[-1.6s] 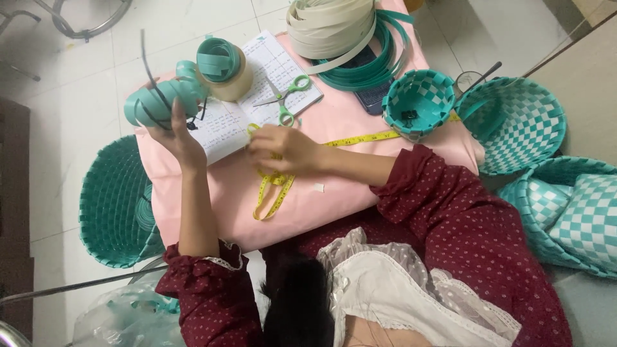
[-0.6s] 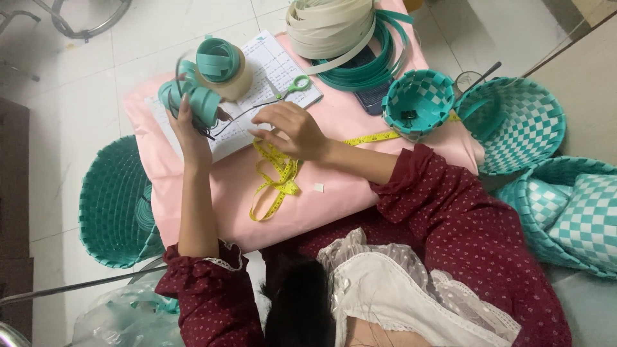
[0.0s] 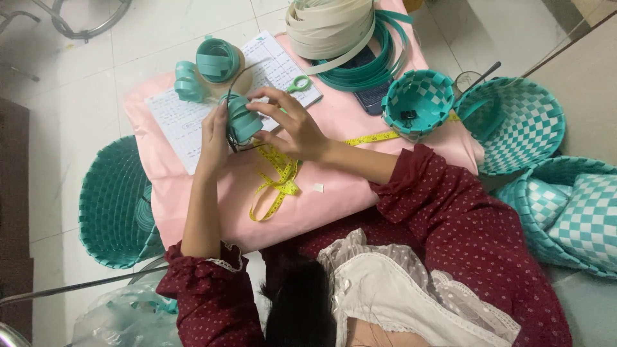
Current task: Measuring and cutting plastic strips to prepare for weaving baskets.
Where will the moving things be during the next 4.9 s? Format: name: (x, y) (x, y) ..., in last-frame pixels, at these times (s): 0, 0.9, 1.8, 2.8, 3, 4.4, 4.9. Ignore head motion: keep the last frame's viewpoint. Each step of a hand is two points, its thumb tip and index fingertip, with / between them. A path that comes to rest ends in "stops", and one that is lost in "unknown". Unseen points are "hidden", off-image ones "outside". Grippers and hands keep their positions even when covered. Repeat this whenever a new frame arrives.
coiled teal plastic strip: (241, 119) (240, 113) (235, 109) (233, 118) (233, 117) (225, 115) (185, 115)
thin black tie cord: (231, 130) (236, 111) (242, 107) (221, 97) (215, 95) (209, 102) (180, 125)
left hand: (223, 108)/(240, 121) (234, 115)/(237, 111) (204, 106)/(220, 104) (212, 105)/(208, 110) (208, 102)/(207, 109) (210, 107)/(204, 114) (152, 98)/(157, 117)
right hand: (251, 135)/(246, 105) (257, 123)/(253, 90) (278, 80)/(280, 59) (254, 147)/(264, 134) (253, 140)/(263, 133) (260, 121)/(260, 117) (266, 123)/(266, 125)

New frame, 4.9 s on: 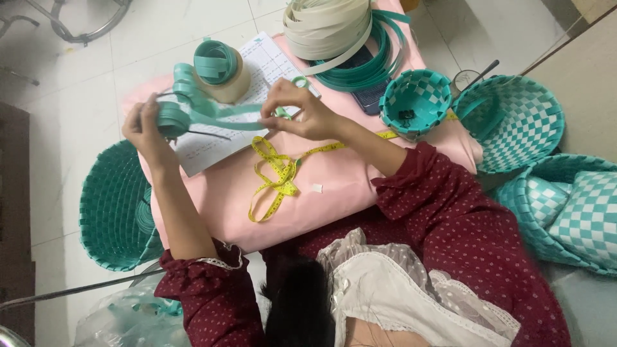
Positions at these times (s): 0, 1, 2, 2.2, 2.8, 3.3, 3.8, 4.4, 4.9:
coiled teal plastic strip: (183, 116) (159, 117) (166, 119) (203, 134) (255, 127) (263, 135) (262, 114) (269, 108) (280, 95)
thin black tie cord: (178, 125) (154, 115) (164, 84) (202, 111) (232, 115) (234, 114) (222, 102) (220, 105) (229, 102)
left hand: (150, 98)/(156, 118) (117, 109)/(124, 94) (141, 108)/(147, 97) (181, 114)/(180, 119) (253, 142)/(243, 122) (251, 137)/(244, 120) (218, 113)/(218, 108) (225, 116)/(215, 102) (207, 113)/(207, 113)
right hand: (264, 123)/(264, 125) (272, 113)/(284, 106) (265, 131)/(247, 118) (258, 134)/(249, 127) (261, 133)/(252, 108) (255, 135)/(250, 116) (268, 100)/(265, 85) (269, 94)/(268, 81) (277, 80)/(280, 66)

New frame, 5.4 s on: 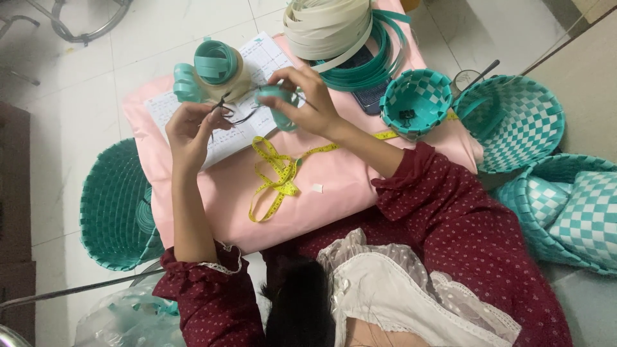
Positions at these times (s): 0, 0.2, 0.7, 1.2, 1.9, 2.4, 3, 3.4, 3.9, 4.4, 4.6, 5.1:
coiled teal plastic strip: (279, 105) (286, 111) (286, 113) (285, 112) (280, 123) (275, 127) (278, 138) (278, 138) (279, 138) (280, 132) (274, 134) (279, 130)
thin black tie cord: (231, 110) (236, 110) (237, 109) (247, 118) (247, 119) (252, 124) (258, 124) (257, 125) (255, 127) (247, 125) (244, 122) (236, 114)
left hand: (217, 114)/(212, 111) (210, 108)/(212, 115) (196, 102)/(201, 102) (240, 121)/(233, 107) (244, 120)/(236, 110) (254, 123)/(248, 118) (254, 130)/(250, 117) (251, 130)/(248, 118) (254, 128)/(251, 120) (227, 118)/(232, 105) (218, 116)/(224, 113) (208, 113)/(194, 90)
right hand: (261, 104)/(269, 85) (269, 94)/(275, 93) (268, 94)/(274, 92) (261, 108)/(268, 100) (260, 117)/(255, 110) (255, 132)/(247, 113) (259, 125)/(244, 113) (260, 125)/(245, 114) (257, 130)/(245, 115) (258, 137)/(245, 124) (260, 128)/(251, 104) (260, 118)/(252, 118)

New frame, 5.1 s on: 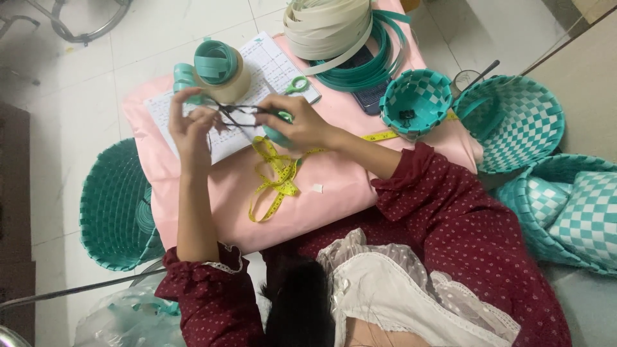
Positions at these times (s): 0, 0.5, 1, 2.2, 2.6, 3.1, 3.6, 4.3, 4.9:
coiled teal plastic strip: (279, 129) (280, 131) (281, 121) (294, 120) (294, 122) (291, 126) (289, 127) (291, 101) (264, 101)
left hand: (208, 113)/(194, 89) (236, 120)/(224, 122) (207, 118)/(192, 111) (62, 208)/(72, 214) (111, 183)/(110, 183) (128, 186)/(123, 193) (81, 152)/(69, 151) (290, 124)/(279, 94) (254, 119)/(243, 88)
right hand: (260, 117)/(252, 118) (281, 89)/(272, 88) (291, 73)/(286, 79) (296, 68)/(288, 88) (293, 73)/(285, 92) (286, 77)/(279, 97) (283, 79)/(276, 98) (304, 54)/(288, 69) (264, 103)/(262, 89)

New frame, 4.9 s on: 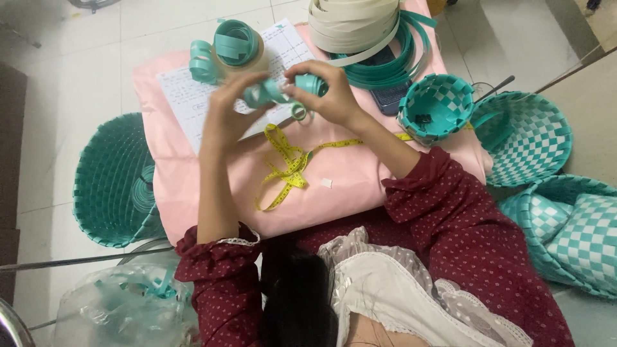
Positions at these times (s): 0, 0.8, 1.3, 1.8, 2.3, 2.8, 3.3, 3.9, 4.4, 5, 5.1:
coiled teal plastic strip: (287, 90) (291, 78) (281, 99) (286, 78) (276, 79) (259, 100) (260, 103) (281, 113) (282, 103) (274, 99) (275, 99)
yellow measuring tape: (289, 170) (289, 170) (289, 170) (289, 170) (289, 170) (284, 168) (282, 144) (292, 143) stops
left hand: (273, 107)/(268, 74) (203, 94)/(202, 103) (274, 94)/(269, 102) (264, 109)/(254, 115) (251, 98)/(249, 103) (239, 90)/(245, 97) (255, 98)/(256, 98) (264, 90)/(282, 108) (275, 92)/(281, 95) (271, 94)/(272, 94) (271, 91)/(270, 92)
right hand: (287, 92)/(286, 77) (307, 60)/(313, 59) (283, 100)/(284, 78) (282, 95)/(293, 95) (290, 80)/(296, 66) (283, 150)/(283, 150) (285, 114)/(282, 111) (288, 95)/(282, 94) (287, 102)/(285, 100) (282, 106)/(288, 104) (281, 106)/(285, 105)

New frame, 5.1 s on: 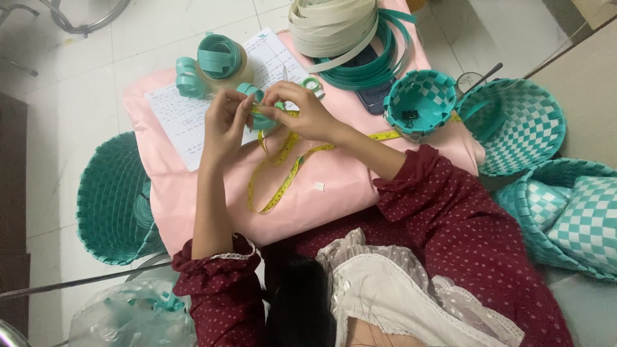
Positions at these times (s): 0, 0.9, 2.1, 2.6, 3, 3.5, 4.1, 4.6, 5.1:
coiled teal plastic strip: (256, 107) (258, 113) (263, 119) stops
left hand: (251, 99)/(251, 100) (245, 101)/(241, 96) (230, 96)/(223, 89) (226, 95)/(222, 90) (224, 96)/(219, 90) (225, 98)/(222, 91) (227, 97)/(223, 92) (226, 96)/(217, 80) (203, 89)/(218, 84)
right hand: (263, 113)/(267, 112) (266, 116)/(265, 109) (270, 102)/(266, 100) (268, 105)/(266, 101) (267, 109)/(262, 104) (268, 112)/(261, 106) (267, 112)/(260, 106) (267, 109)/(260, 102) (271, 103)/(261, 97)

